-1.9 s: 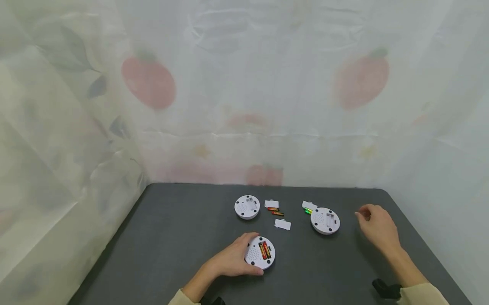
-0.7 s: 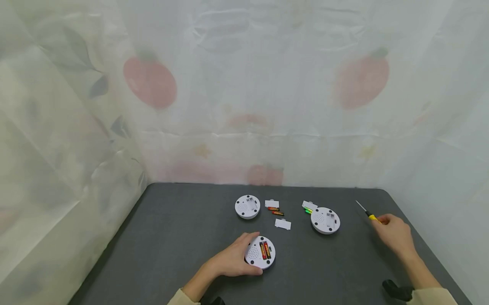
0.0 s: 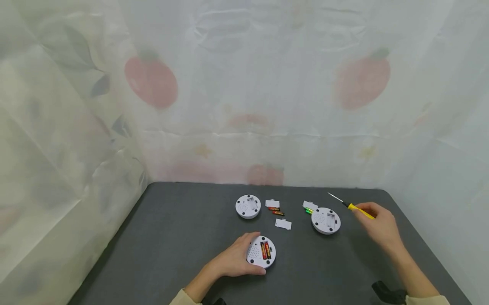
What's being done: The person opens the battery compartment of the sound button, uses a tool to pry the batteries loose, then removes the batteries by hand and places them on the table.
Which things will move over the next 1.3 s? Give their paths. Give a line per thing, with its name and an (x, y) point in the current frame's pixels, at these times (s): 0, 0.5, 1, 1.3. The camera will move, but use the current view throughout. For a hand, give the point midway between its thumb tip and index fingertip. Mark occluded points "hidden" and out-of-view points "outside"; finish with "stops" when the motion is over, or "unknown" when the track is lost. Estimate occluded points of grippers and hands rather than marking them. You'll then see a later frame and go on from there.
yellow-handled screwdriver: (352, 208) (329, 211) (310, 223) (301, 232)
right hand: (352, 210) (327, 213) (308, 225) (299, 233)

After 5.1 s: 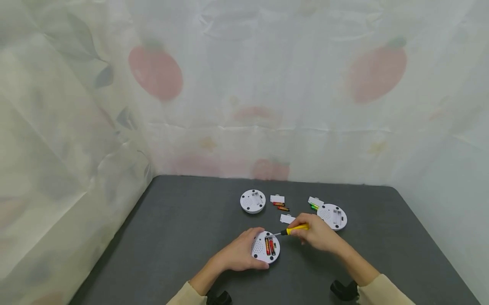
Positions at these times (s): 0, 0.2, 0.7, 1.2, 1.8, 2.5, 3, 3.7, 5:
yellow-handled screwdriver: (290, 230) (289, 232) (302, 230) (327, 229) (354, 224) (376, 216) (369, 219) (363, 217) (368, 221)
right hand: (285, 234) (286, 233) (299, 231) (326, 228) (352, 223) (376, 217) (369, 221) (361, 214) (309, 216)

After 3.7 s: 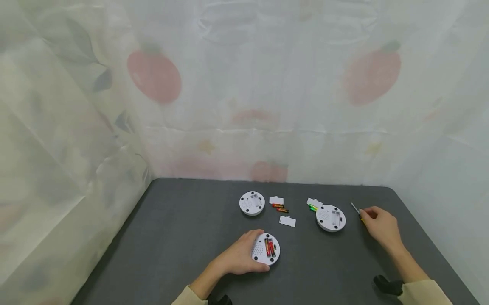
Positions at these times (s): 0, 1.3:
right hand: (359, 214) (308, 217)

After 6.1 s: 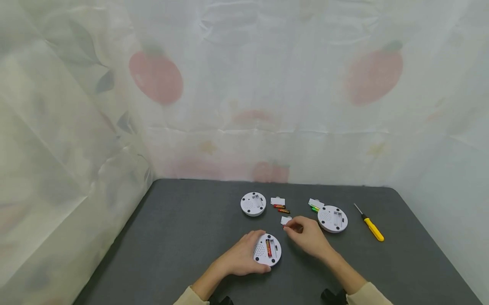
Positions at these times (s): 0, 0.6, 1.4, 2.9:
red and black battery: (269, 248) (269, 248) (271, 250) (290, 234)
right hand: (280, 230) (264, 240) (267, 244) (290, 237)

